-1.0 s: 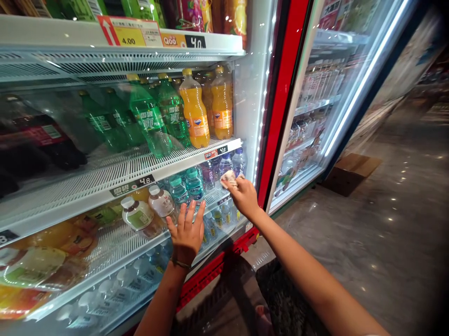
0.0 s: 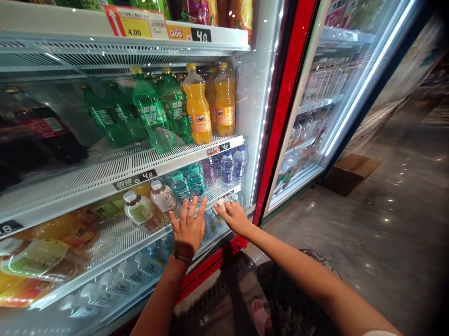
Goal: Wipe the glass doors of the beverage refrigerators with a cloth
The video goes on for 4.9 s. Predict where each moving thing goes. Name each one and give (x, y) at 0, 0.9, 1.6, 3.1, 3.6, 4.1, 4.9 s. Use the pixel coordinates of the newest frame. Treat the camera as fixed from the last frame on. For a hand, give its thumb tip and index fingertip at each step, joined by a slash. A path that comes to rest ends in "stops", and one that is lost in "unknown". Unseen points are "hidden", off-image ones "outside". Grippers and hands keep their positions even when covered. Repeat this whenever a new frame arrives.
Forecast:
white cleaning cloth: (221, 204) (255, 191) (252, 197) (247, 218) (210, 253) (227, 230) (213, 200)
left hand: (203, 214)/(206, 200) (205, 231)/(214, 218) (211, 231)/(221, 218) (209, 239)/(218, 225) (195, 255)/(206, 240) (180, 263)/(191, 248) (165, 249)/(172, 233)
right hand: (225, 209)/(214, 202) (248, 202)/(247, 190) (245, 209)/(249, 195) (234, 212)/(237, 208) (207, 252)/(216, 234) (221, 237)/(232, 218) (210, 212)/(207, 197)

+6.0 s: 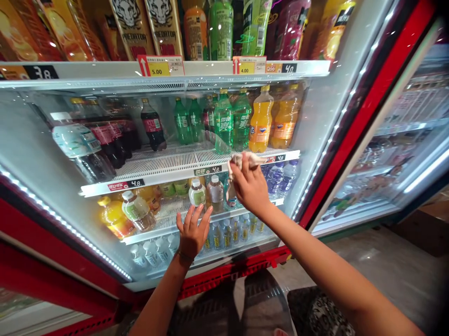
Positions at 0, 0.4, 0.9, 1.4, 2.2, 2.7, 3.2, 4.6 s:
white cleaning cloth: (243, 161) (248, 188) (307, 135) (362, 105) (355, 80) (330, 88) (233, 206) (269, 170)
left hand: (207, 219)/(211, 208) (203, 219)/(206, 208) (207, 185)/(212, 169) (216, 145)/(223, 117) (213, 147)/(224, 120) (215, 147)/(222, 122) (215, 148)/(222, 122) (226, 184)/(233, 164)
right hand: (236, 181)/(227, 164) (247, 203)/(233, 199) (289, 153)/(297, 128) (342, 111)/(341, 101) (332, 91)/(342, 69) (309, 109)/(312, 86) (236, 217)/(230, 211) (259, 184)/(253, 171)

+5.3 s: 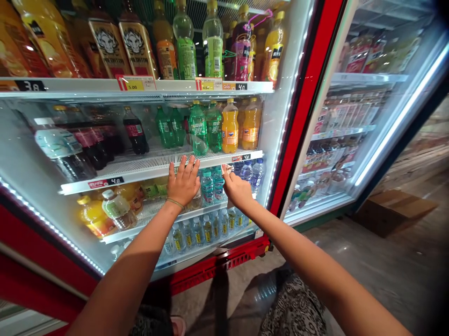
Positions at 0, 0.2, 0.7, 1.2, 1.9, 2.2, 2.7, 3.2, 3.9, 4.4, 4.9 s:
white cleaning cloth: (227, 170) (232, 170) (229, 168) (227, 171) (230, 173) (230, 172) (224, 172) (231, 166) (247, 159) (239, 165) (264, 160)
right hand: (232, 180)/(226, 163) (236, 181)/(228, 166) (233, 182)/(224, 167) (232, 182)/(224, 167) (235, 185)/(229, 169) (235, 183)/(228, 168) (229, 182)/(222, 166) (233, 182)/(226, 165) (251, 169)/(245, 154) (245, 177)/(235, 164) (265, 170)/(264, 155)

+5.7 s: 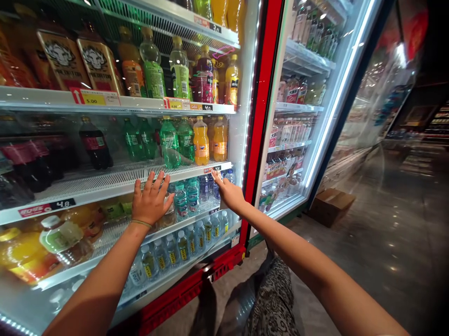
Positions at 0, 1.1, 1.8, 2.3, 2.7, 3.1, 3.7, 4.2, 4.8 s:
white cleaning cloth: (215, 175) (204, 177) (200, 178) (203, 181) (199, 187) (196, 191) (210, 171) (240, 171) (235, 167)
right hand: (221, 187)/(212, 173) (209, 190)/(202, 175) (207, 189)/(195, 176) (212, 190)/(198, 178) (209, 195)/(194, 183) (206, 199)/(191, 188) (214, 184)/(206, 169) (238, 177)/(242, 163) (235, 176)/(237, 161)

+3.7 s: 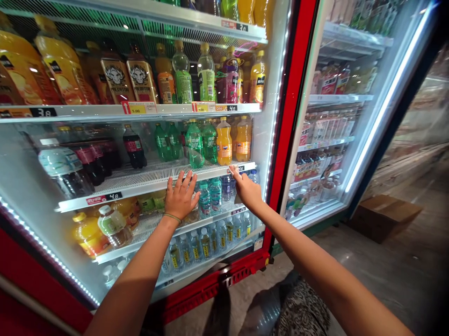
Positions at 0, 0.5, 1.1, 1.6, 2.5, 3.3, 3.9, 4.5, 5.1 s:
white cleaning cloth: (234, 171) (266, 171) (259, 168) (235, 171) (230, 170) (226, 180) (242, 169) (230, 174) (245, 176)
right hand: (237, 185)/(229, 169) (263, 178)/(267, 164) (260, 177)/(262, 161) (240, 183)/(231, 168) (235, 184)/(226, 169) (237, 188)/(226, 174) (248, 181)/(240, 167) (239, 185)/(227, 173) (251, 187)/(241, 173)

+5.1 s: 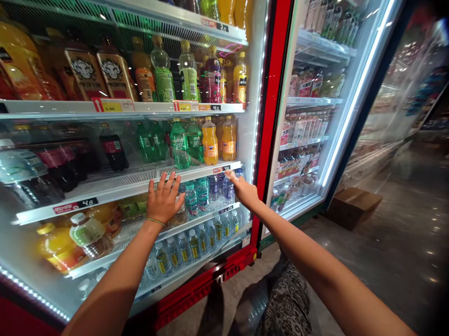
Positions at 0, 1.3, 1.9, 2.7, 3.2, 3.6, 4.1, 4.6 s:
white cleaning cloth: (230, 175) (238, 170) (215, 176) (209, 143) (215, 127) (178, 127) (248, 102) (199, 123)
left hand: (182, 195)/(180, 177) (182, 194)/(180, 177) (182, 195)/(180, 177) (181, 195)/(181, 177) (159, 157)/(161, 134) (135, 133)/(133, 106) (136, 135)/(133, 106) (145, 138)/(136, 109)
right hand: (236, 185)/(227, 173) (235, 179)/(236, 167) (219, 189)/(213, 173) (204, 158)/(201, 140) (208, 140)/(204, 126) (171, 151)/(169, 130) (234, 107)/(246, 92) (195, 144)/(191, 125)

